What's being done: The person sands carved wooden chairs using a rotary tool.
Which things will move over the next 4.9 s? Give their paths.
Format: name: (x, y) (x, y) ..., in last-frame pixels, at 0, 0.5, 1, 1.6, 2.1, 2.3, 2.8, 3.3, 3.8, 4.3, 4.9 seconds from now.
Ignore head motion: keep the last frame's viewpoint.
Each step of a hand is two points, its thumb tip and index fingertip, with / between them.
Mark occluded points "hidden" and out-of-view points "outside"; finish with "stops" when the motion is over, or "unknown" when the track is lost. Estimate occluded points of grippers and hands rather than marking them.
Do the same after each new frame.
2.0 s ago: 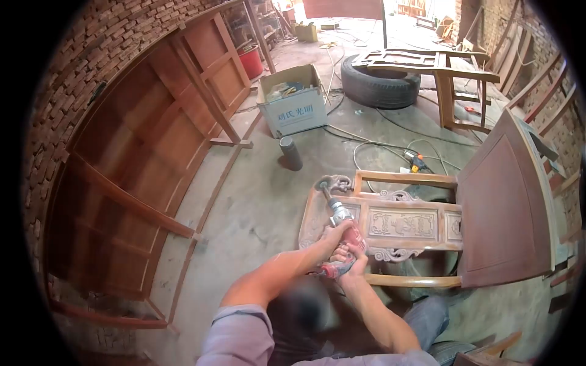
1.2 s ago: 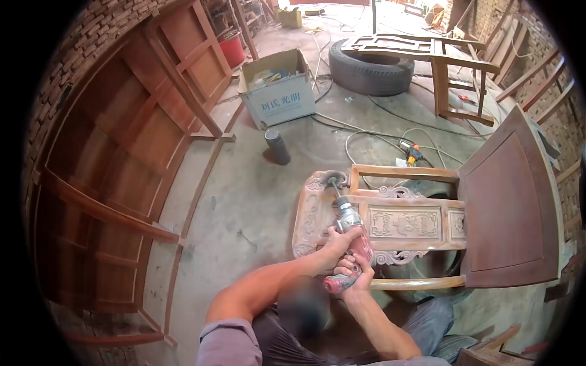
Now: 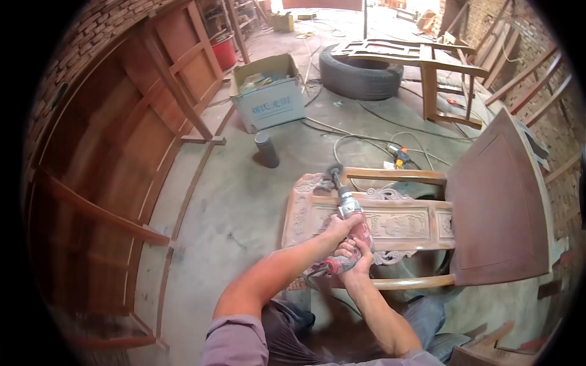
red electric drill with sanding brush: (357, 224) (395, 244) (400, 245) (399, 237) (354, 198) (354, 198) (364, 201) (370, 196) (371, 197) (389, 202) (356, 215)
left hand: (359, 215)/(349, 222) (401, 245)/(384, 242) (405, 239)/(391, 244) (400, 231)/(387, 235) (353, 190)/(355, 199) (352, 190)/(358, 199) (363, 192)/(365, 200) (366, 190)/(367, 197) (371, 191)/(368, 199) (389, 198)/(386, 203) (350, 208)/(355, 213)
right hand: (356, 238)/(355, 243) (398, 268)/(395, 270) (403, 262)/(402, 267) (415, 252)/(415, 260) (369, 202)/(369, 209) (369, 203)/(369, 207) (379, 206)/(378, 208) (383, 203)/(382, 207) (386, 204)/(386, 211) (403, 211)/(401, 219) (371, 223)/(368, 230)

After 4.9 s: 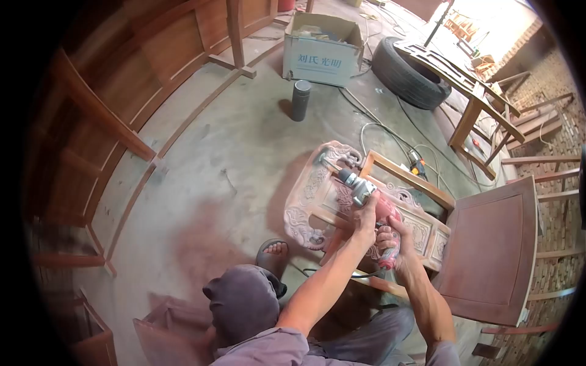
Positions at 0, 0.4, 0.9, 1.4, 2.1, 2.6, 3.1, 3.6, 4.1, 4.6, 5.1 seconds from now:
red electric drill with sanding brush: (380, 203) (378, 211) (381, 215) (373, 216) (381, 221) (389, 227) (391, 234) (400, 235) (406, 247) (410, 247) (414, 241)
left hand: (377, 193)/(375, 200) (374, 201)/(375, 208) (379, 206)/(379, 214) (371, 211)/(374, 218) (375, 214)/(381, 221) (388, 219)/(386, 226) (391, 228)/(392, 233) (401, 232)/(401, 237) (406, 242)/(405, 243) (410, 241)/(409, 243) (414, 237)/(415, 240)
right hand: (393, 217)/(388, 223) (393, 225)/(389, 231) (398, 228)/(394, 235) (389, 234)/(384, 240) (397, 237)/(394, 247) (406, 241)/(400, 248) (409, 248)/(402, 257) (415, 252)/(410, 258) (423, 260)/(417, 266) (425, 259)/(419, 265) (429, 256)/(423, 262)

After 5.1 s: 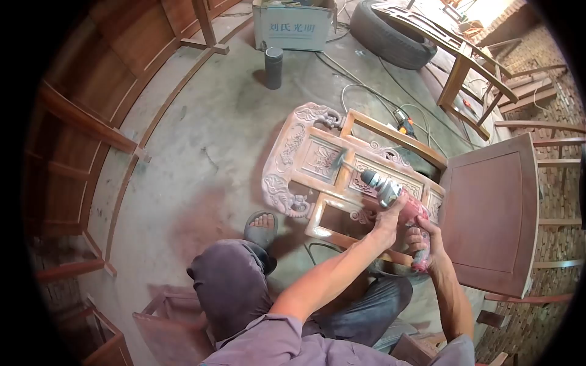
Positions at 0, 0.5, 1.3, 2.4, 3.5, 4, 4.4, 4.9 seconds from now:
red electric drill with sanding brush: (404, 202) (374, 227) (376, 257) (434, 280) (443, 262) (452, 251) (452, 253) (448, 257)
left hand: (404, 197)/(405, 201) (376, 221)/(379, 227) (374, 252)/(376, 253) (436, 274)/(431, 271) (445, 256)/(438, 260) (455, 242)/(448, 248) (454, 244)/(447, 249) (449, 248)/(445, 249)
right hand: (422, 217)/(416, 224) (398, 238)/(392, 250) (395, 273)/(389, 282) (445, 297)/(436, 304) (450, 282)/(441, 284) (459, 268)/(448, 271) (459, 270)/(450, 273) (456, 273)/(448, 278)

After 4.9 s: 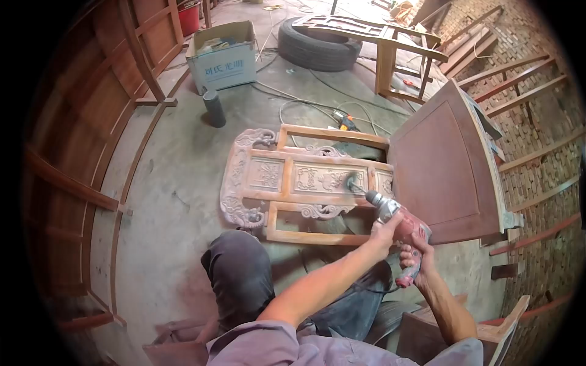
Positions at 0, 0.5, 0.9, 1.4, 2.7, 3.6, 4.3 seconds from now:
red electric drill with sanding brush: (403, 221) (403, 218) (391, 208) (389, 215) (371, 209) (362, 198) (365, 200)
left hand: (401, 213)/(400, 216) (400, 210)/(399, 216) (389, 204)/(390, 209) (387, 207)/(389, 211) (368, 206)/(369, 209) (359, 194)/(360, 197) (363, 197)/(363, 198)
right hand: (415, 233)/(409, 241) (415, 230)/(407, 237) (404, 222)/(398, 228) (404, 226)/(398, 232) (388, 221)/(385, 226) (379, 207)/(376, 214) (382, 211)/(379, 216)

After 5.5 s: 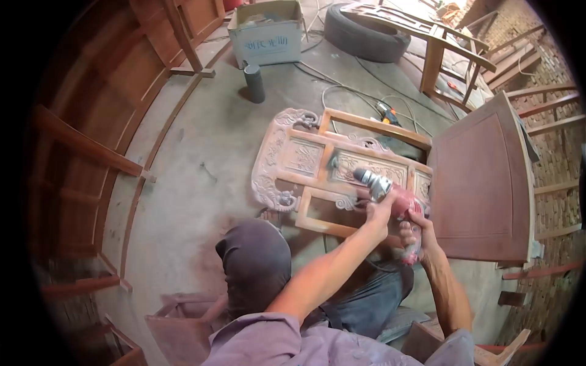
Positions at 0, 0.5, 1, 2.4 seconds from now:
red electric drill with sanding brush: (396, 197) (377, 182) (351, 176) (366, 253)
left hand: (395, 191)/(394, 198) (376, 177)/(375, 185) (350, 169)/(348, 179) (310, 256)/(316, 236)
right hand: (413, 209)/(406, 215) (394, 196)/(387, 202) (365, 188)/(359, 196) (373, 281)/(361, 272)

